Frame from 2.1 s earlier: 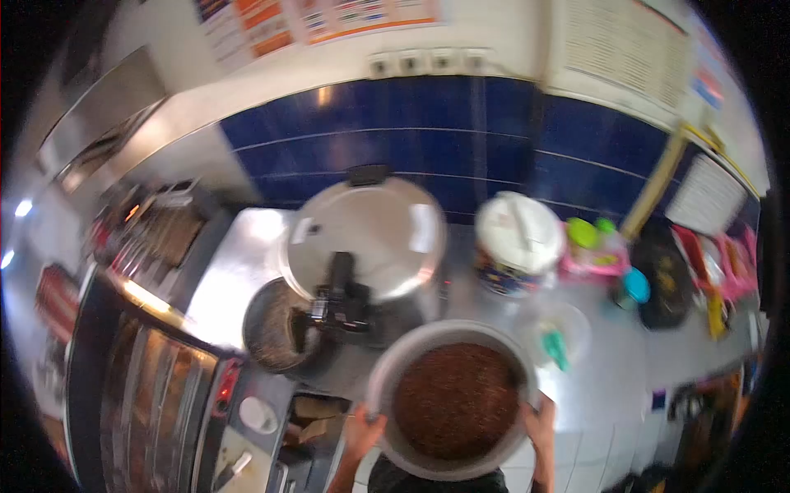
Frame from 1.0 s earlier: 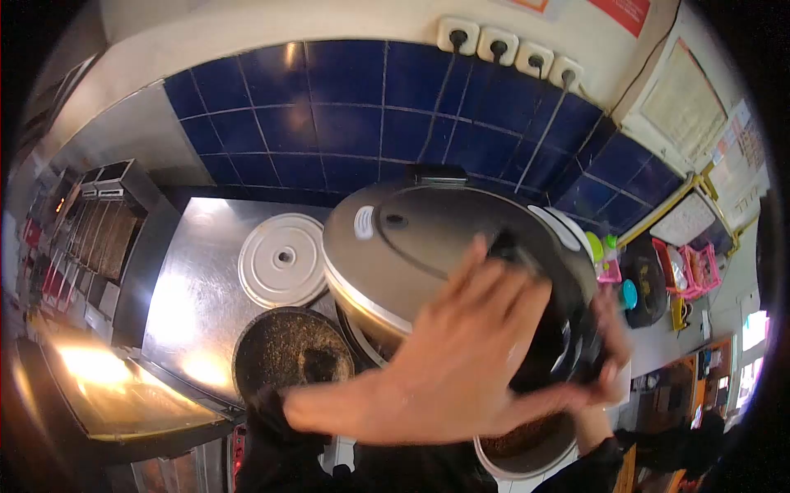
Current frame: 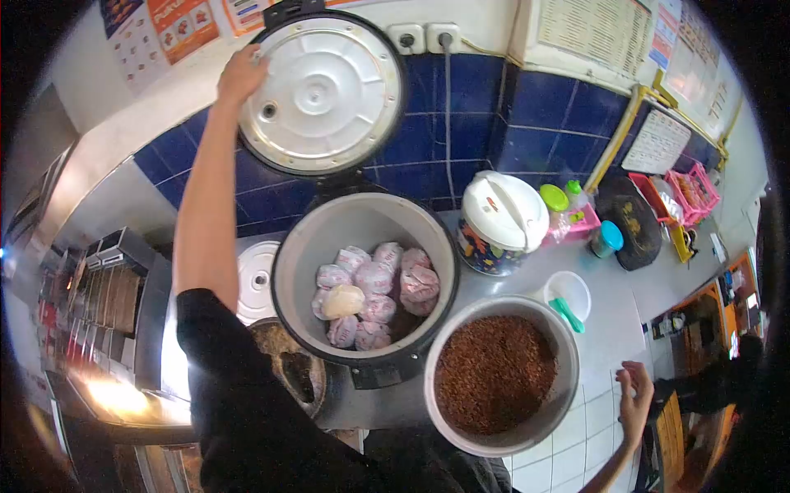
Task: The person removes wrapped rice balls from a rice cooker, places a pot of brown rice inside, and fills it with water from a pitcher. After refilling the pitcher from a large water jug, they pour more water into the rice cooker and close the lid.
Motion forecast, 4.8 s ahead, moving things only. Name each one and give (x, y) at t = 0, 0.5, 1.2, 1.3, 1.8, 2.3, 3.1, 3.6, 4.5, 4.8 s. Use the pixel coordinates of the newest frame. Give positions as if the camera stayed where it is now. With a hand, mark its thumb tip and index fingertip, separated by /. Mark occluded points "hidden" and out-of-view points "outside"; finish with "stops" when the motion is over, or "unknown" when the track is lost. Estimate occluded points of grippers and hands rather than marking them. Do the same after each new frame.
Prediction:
paper-wrapped rice ball: (373, 279) (373, 279) (380, 279) (382, 281) (353, 253) (347, 451) (209, 363) (229, 363) stops
paper-wrapped rice ball: (420, 283) (420, 283) (413, 288) (413, 290) (410, 275) (424, 391) (229, 346) (229, 376) (221, 391) (221, 391)
paper-wrapped rice ball: (418, 304) (418, 304) (418, 304) (418, 304) (418, 304) (418, 304) (418, 304) (418, 304) (420, 290) (407, 292)
left hand: (267, 53)/(256, 39) (318, 140)/(319, 129) (384, 292)/(392, 254) (386, 289)/(394, 254) (345, 260)/(342, 232) (320, 450)/(322, 443) (206, 357)/(195, 360) (184, 302)/(182, 295) (359, 269)/(360, 251) (356, 257)/(360, 232)
right hand: (624, 367)/(624, 363) (620, 336)/(618, 333) (405, 292)/(401, 265) (405, 298)/(398, 266) (399, 290)/(389, 267) (420, 416)/(406, 376) (203, 347)/(206, 330) (219, 368)/(216, 357) (405, 305)/(402, 289) (407, 297)/(402, 284)

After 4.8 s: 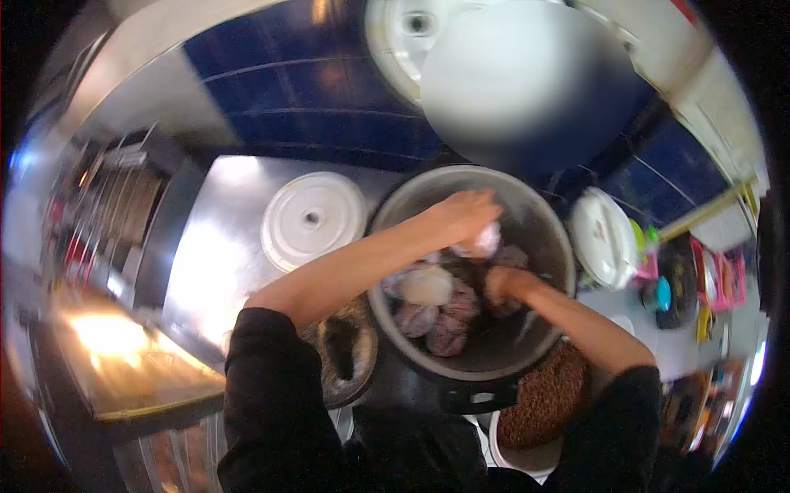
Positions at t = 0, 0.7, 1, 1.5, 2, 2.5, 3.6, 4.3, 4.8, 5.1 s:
paper-wrapped rice ball: (479, 238) (236, 290) stops
paper-wrapped rice ball: (500, 296) (336, 387) (238, 323) (215, 313) (217, 325) stops
paper-wrapped rice ball: (460, 299) (460, 299) (460, 299) (460, 299) (457, 299) (540, 297) (255, 275) (260, 277) stops
paper-wrapped rice ball: (418, 248) (418, 248) (418, 248) (418, 248) (418, 248) (422, 253) (212, 286) stops
paper-wrapped rice ball: (395, 283) (395, 283) (395, 283) (395, 283) (395, 283) (395, 283) (395, 283) (395, 283) (408, 291) (410, 235)
left hand: (471, 247)/(482, 217) (236, 285)/(225, 283) (199, 312)/(215, 292) (218, 303)/(205, 312) (417, 250)/(427, 233) (423, 245)/(424, 240) (209, 276)/(200, 271) (411, 273)/(419, 263) (415, 278)/(435, 252) (413, 255)/(409, 209)
right hand: (496, 300)/(492, 281) (340, 418)/(330, 361) (249, 344)/(247, 307) (322, 351)/(319, 339) (456, 322)/(440, 271) (560, 328)/(540, 266) (240, 281)/(250, 256) (496, 341)/(494, 334) (464, 339)/(456, 328) (446, 331)/(431, 313)

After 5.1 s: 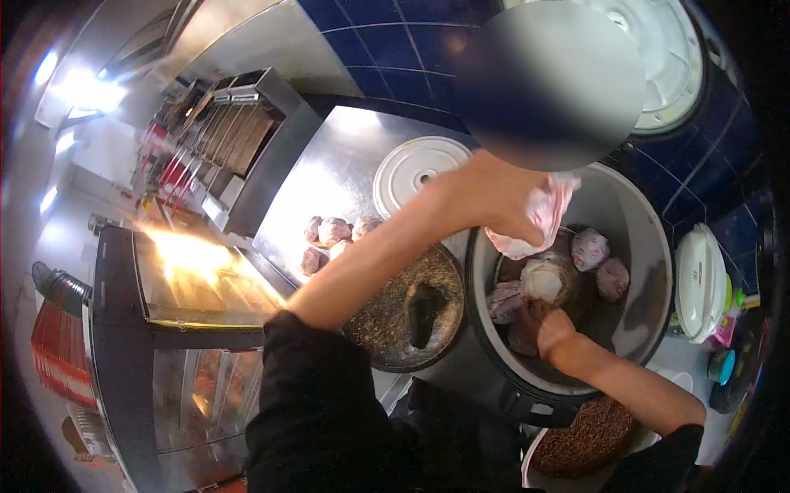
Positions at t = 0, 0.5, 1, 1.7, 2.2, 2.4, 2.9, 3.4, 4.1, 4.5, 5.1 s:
paper-wrapped rice ball: (531, 219) (319, 255) hidden hidden (295, 267) stops
paper-wrapped rice ball: (527, 335) (541, 328) (556, 319) (577, 424) (379, 320) (333, 242) hidden hidden hidden (337, 234) (337, 234)
paper-wrapped rice ball: (505, 302) (505, 302) (505, 302) (543, 291) (299, 267) (299, 275) hidden hidden hidden hidden (323, 260)
paper-wrapped rice ball: (589, 249) (589, 249) (589, 249) (589, 249) (589, 249) (589, 249) (589, 249) (592, 251) (427, 214) (301, 240) (302, 243)
paper-wrapped rice ball: (612, 280) (612, 280) (612, 280) (612, 280) (612, 280) (612, 280) (612, 280) (612, 280) (603, 294) (507, 292) (288, 275)
left hand: (529, 240)/(533, 191) (311, 245)/(304, 256) (522, 275)/(521, 250) (533, 294)/(514, 280) (296, 276)/(302, 261) (290, 282)/(298, 272) (330, 283)/(338, 270) (593, 269)/(593, 236) (406, 243)/(397, 190) (298, 246)/(278, 236) (261, 318)/(270, 306)
right hand: (531, 330)/(523, 307) (523, 305)/(529, 292) (570, 331)/(565, 293) (591, 461)/(625, 431) (363, 329)/(370, 299) (317, 247)/(322, 226) (377, 363)/(382, 348) outside (597, 298)/(597, 277) (603, 282)/(599, 255) (290, 296)/(290, 258)

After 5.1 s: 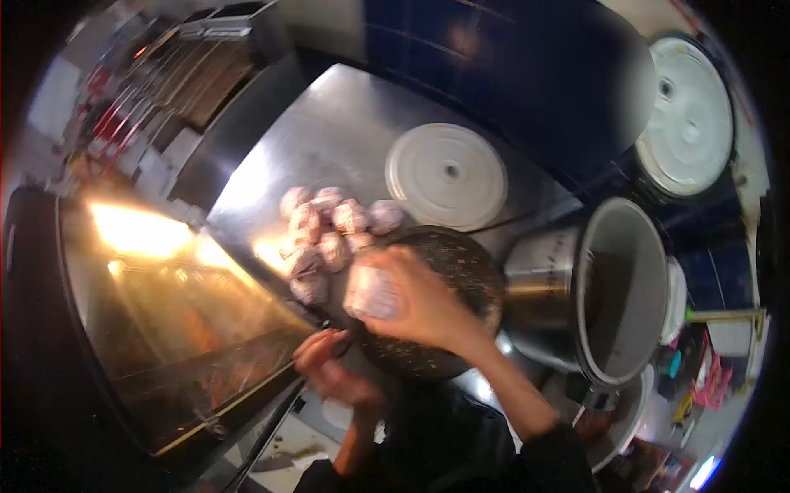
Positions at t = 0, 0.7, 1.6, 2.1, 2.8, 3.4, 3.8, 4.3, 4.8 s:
white paper packet with yellow filling: hidden (582, 297) (580, 343) (471, 349) (489, 369) (488, 376) (492, 376) stops
paper-wrapped rice ball: (374, 291) hidden hidden (330, 300) stops
left hand: (333, 363)/(329, 337) (608, 320)/(625, 300) (630, 384)/(666, 348) (474, 388)/(467, 343) (480, 384)/(486, 360) (482, 388)/(485, 381) (498, 385)/(500, 378) (504, 378)/(504, 374) (500, 395)/(505, 392)
right hand: (375, 322)/(375, 264) (522, 430)/(525, 408) (613, 426)/(605, 398) (528, 342)/(491, 332) (536, 356)/(512, 349) (527, 387)/(532, 374) (527, 392)/(530, 379) (524, 395)/(529, 389) (526, 394)/(529, 388)

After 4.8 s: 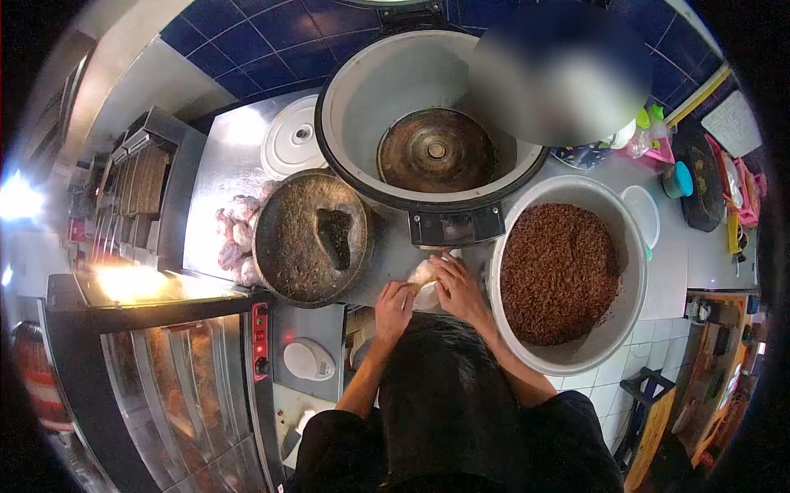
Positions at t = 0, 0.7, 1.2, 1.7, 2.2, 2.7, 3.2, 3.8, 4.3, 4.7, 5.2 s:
white paper packet with yellow filling: (426, 280) (419, 292) (424, 292) (420, 290) (419, 283) (416, 281) (402, 275) (235, 243) (222, 253) (228, 256) (222, 186)
left hand: (412, 290)/(413, 284) (400, 290)/(400, 281) (407, 312)/(405, 294) (397, 300)/(395, 291) (398, 280)/(396, 277) (415, 297)/(400, 279) (393, 282)/(387, 270) (230, 260)/(228, 251) (223, 265)/(224, 269) (231, 258)/(224, 267) (216, 190)/(213, 195)
right hand: (440, 278)/(439, 270) (439, 276)/(441, 274) (453, 295)/(447, 282) (446, 286)/(442, 278) (442, 275)/(442, 270) (428, 279)/(433, 282) (418, 266)/(413, 262) (222, 240)/(231, 227) (220, 256)/(226, 242) (221, 254)/(222, 250) (213, 174)/(214, 181)

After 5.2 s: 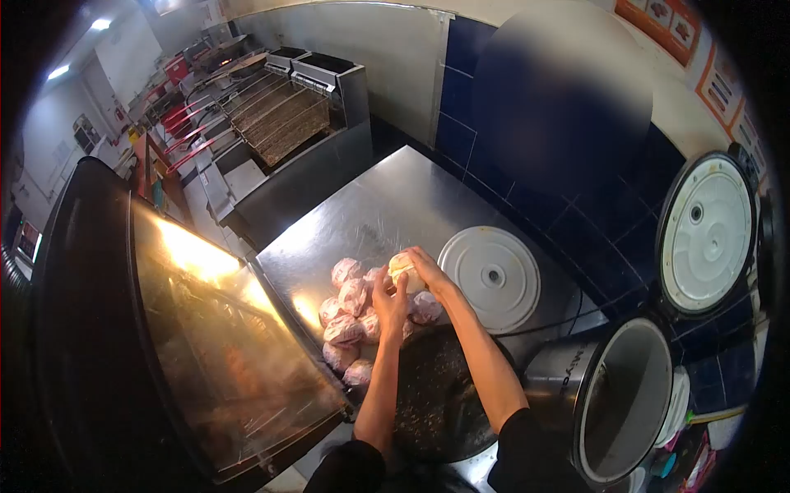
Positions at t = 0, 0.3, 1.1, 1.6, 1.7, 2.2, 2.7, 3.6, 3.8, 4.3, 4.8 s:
grey inner pot of brown rice: outside outside outside (584, 438) (586, 438) (619, 449) (664, 453) (630, 412) (644, 413) (638, 415) (635, 414)
hinged rice cooker lid: (710, 237) (710, 237) (710, 237) (710, 237) (710, 237) (710, 237) (710, 237) (710, 237) (710, 237) (710, 237) (725, 252)
white paper packet with yellow filling: (402, 267) (404, 272) (402, 235) stops
left hand: (403, 274)/(386, 265) (406, 259)/(392, 255) (507, 341)/(499, 354) (546, 428)/(538, 423) (547, 426)/(541, 420) (618, 417)/(618, 410) (684, 425)/(677, 418) (632, 376)/(618, 367) (665, 359)/(650, 353) (615, 413)/(607, 393) (589, 460)/(578, 425)
right hand: (408, 249)/(399, 252) (400, 267)/(403, 260) (549, 409)/(548, 405) (615, 453)/(611, 457) (614, 456)/(610, 457) outside unknown

